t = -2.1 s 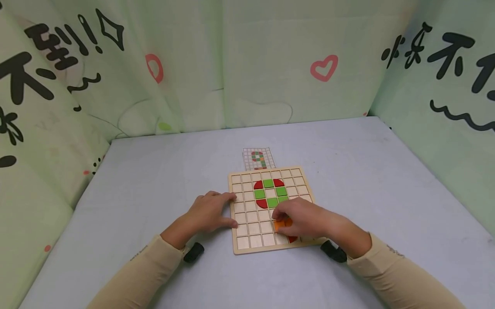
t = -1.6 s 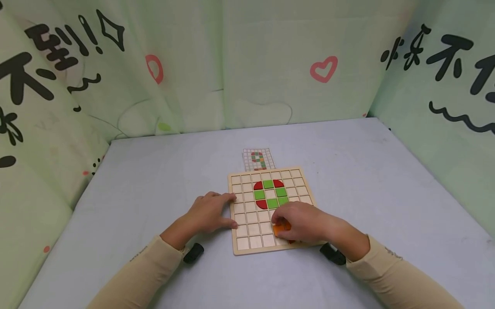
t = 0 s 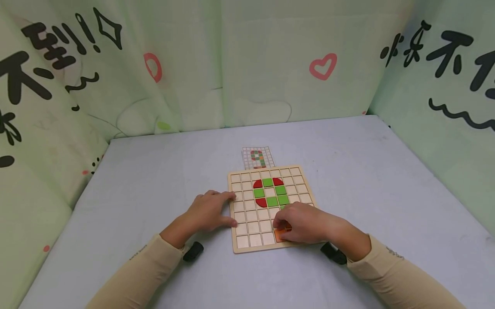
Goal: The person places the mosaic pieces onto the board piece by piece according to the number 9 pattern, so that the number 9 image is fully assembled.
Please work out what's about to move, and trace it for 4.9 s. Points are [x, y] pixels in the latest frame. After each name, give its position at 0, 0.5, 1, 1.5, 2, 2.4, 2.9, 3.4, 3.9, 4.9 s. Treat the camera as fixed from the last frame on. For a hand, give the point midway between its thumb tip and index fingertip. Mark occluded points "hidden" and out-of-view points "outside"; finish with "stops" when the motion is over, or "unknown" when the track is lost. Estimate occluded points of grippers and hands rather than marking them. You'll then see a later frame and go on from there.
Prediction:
red quarter-circle mosaic tile: hidden hidden hidden hidden [334, 229] [334, 229] [334, 229] [332, 225] [328, 218] [321, 204]
right hand: [284, 231] [285, 231] [283, 229] [292, 219] [313, 212] [324, 213] [330, 218] [333, 219] [330, 215] [326, 203]

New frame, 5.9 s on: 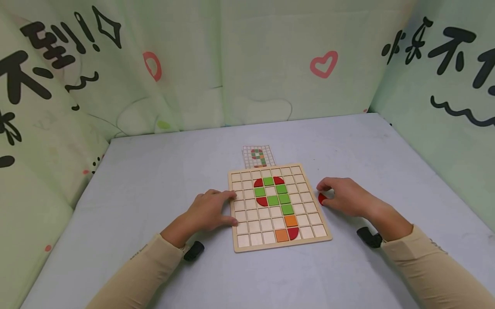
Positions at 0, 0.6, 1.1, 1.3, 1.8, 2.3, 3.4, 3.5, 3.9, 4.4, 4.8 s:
red quarter-circle mosaic tile: [322, 198] [323, 197] [322, 196] [321, 196] [321, 195] [312, 194] [278, 210] [276, 212] [271, 219] [269, 226] [269, 229]
right hand: [324, 196] [325, 196] [326, 195] [326, 195] [326, 195] [317, 194] [285, 211] [283, 212] [276, 218] [275, 226] [274, 228]

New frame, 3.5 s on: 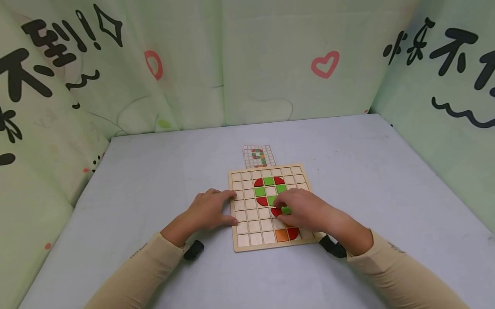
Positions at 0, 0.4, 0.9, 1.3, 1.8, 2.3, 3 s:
red quarter-circle mosaic tile: [276, 212] [271, 219] [269, 226] [269, 229] [269, 233] [269, 234] hidden
right hand: [283, 212] [276, 218] [275, 226] [274, 228] [276, 231] [277, 233] unknown

